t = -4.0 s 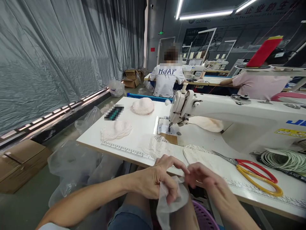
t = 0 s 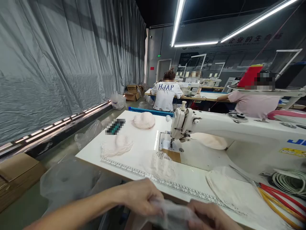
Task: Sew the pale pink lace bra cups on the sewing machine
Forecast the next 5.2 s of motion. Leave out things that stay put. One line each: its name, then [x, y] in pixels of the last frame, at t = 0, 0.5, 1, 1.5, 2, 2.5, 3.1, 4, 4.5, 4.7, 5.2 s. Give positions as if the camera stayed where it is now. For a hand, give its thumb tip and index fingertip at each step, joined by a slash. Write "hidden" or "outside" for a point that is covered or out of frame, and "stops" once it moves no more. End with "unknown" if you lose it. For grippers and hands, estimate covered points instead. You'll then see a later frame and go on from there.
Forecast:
sheer mesh cup lining: [172, 216] [163, 166] [164, 163] [160, 164] [163, 164] [170, 161] [171, 161] [176, 158] [173, 153] [175, 153] [175, 151]
pale pink lace bra cup: [163, 166] [163, 166] [163, 166] [164, 166] [167, 165] [171, 162] [171, 163] [176, 156] [173, 154] [175, 153] [176, 151]
left hand: [158, 206]/[157, 213] [157, 157]/[157, 161] [165, 153]/[162, 151] [165, 155]/[164, 153] [169, 152]/[170, 151] [171, 149]/[172, 152] [170, 149]/[172, 151] [176, 156]/[171, 154] [173, 150]/[170, 153] [175, 152]/[172, 152] [171, 152]/[173, 154]

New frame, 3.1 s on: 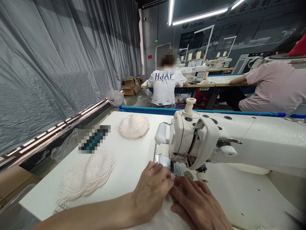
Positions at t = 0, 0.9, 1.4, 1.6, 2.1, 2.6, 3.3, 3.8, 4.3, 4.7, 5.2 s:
sheer mesh cup lining: [167, 214] [178, 211] [172, 201] [175, 199] [175, 193] [172, 187] [172, 185] [173, 183] [170, 168] [167, 161] [167, 163]
pale pink lace bra cup: [170, 208] [178, 195] [173, 190] [176, 189] [177, 184] [174, 182] [174, 181] [175, 179] [170, 167] [167, 160] [167, 161]
left hand: [167, 180]/[171, 183] [178, 200]/[168, 192] [171, 186]/[167, 191] [175, 190]/[171, 188] [168, 188]/[173, 193] [164, 189]/[167, 200] [167, 192]/[171, 197] [170, 195]/[173, 198] [177, 200]/[174, 186] [174, 183]/[174, 172] [170, 180]/[168, 180]
right hand: [171, 202]/[169, 189] outside/[176, 197] [177, 202]/[177, 198] [185, 192]/[180, 194] [185, 196]/[178, 204] [183, 202]/[177, 209] [184, 205]/[179, 215] [181, 205]/[179, 216] [177, 212]/[177, 186] [178, 194]/[176, 172] [181, 197]/[179, 180]

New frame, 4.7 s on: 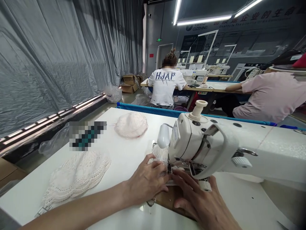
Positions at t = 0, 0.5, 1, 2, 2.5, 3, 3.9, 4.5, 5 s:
sheer mesh cup lining: [165, 164] [165, 165] [165, 161] outside hidden hidden hidden hidden hidden
pale pink lace bra cup: [165, 162] [165, 164] [165, 160] outside hidden hidden hidden hidden hidden
left hand: [171, 187]/[172, 176] [167, 184]/[165, 184] [168, 183]/[169, 168] outside unknown
right hand: [175, 199]/[173, 175] [178, 202]/[176, 185] [178, 193]/[176, 177] outside unknown

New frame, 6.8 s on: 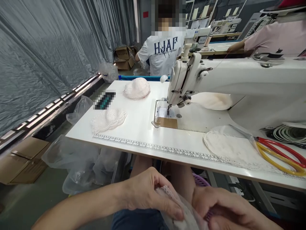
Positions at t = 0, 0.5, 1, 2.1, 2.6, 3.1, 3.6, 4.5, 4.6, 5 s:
sheer mesh cup lining: [181, 212] [168, 189] [168, 181] [163, 128] [162, 117] [161, 114] [158, 109] [158, 114] [158, 117] [156, 136]
pale pink lace bra cup: [179, 208] [171, 187] [171, 178] [166, 124] [164, 116] [163, 113] [163, 107] [162, 112] [163, 115] [158, 134]
left hand: [185, 214]/[182, 205] [179, 188]/[175, 183] [179, 176]/[177, 173] [163, 116]/[164, 120] [162, 109]/[161, 113] [163, 104]/[161, 110] [165, 115]/[165, 119] [166, 121]/[166, 124] [166, 122]/[166, 126] [160, 123]/[157, 122]
right hand: [194, 208]/[190, 212] [180, 184]/[189, 183] [181, 176]/[176, 180] unknown

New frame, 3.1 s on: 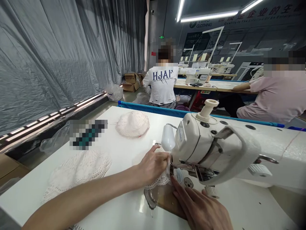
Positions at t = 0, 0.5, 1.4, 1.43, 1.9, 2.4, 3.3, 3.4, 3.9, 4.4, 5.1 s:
sheer mesh cup lining: [159, 175] [155, 165] [154, 176] [153, 183] outside hidden hidden hidden hidden hidden hidden
pale pink lace bra cup: [162, 174] [162, 164] [161, 174] [161, 180] outside hidden hidden hidden hidden hidden hidden
left hand: [162, 157]/[160, 169] [165, 182]/[164, 190] [166, 197]/[165, 203] [166, 204]/[165, 210] [155, 201]/[150, 198] unknown
right hand: [180, 193]/[173, 177] [184, 198]/[175, 184] [182, 192]/[176, 184] [180, 194]/[175, 185] [165, 213]/[163, 216] unknown

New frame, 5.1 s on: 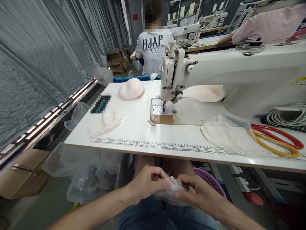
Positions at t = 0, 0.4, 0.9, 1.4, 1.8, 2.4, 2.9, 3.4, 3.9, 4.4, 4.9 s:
sheer mesh cup lining: [173, 192] [172, 187] [172, 187] [171, 189] [170, 189] [167, 182] [165, 181] [166, 181] [164, 181] [165, 182] [166, 184]
pale pink lace bra cup: [174, 187] [173, 184] [172, 184] [172, 186] [170, 185] [167, 179] [165, 179] [166, 179] [164, 179] [165, 181] [167, 182]
left hand: [176, 184]/[169, 186] [175, 181]/[168, 186] [172, 186]/[171, 185] [170, 185]/[169, 186] [169, 177]/[167, 182] [168, 179]/[167, 181] [167, 179]/[167, 182] [169, 181]/[168, 182] stops
right hand: [173, 195]/[183, 198] [173, 186]/[181, 193] [170, 185]/[181, 194] [170, 187]/[180, 196] [169, 187]/[179, 194] [172, 175]/[176, 180] [170, 177]/[173, 179] [169, 179]/[173, 182] [170, 178]/[174, 187] stops

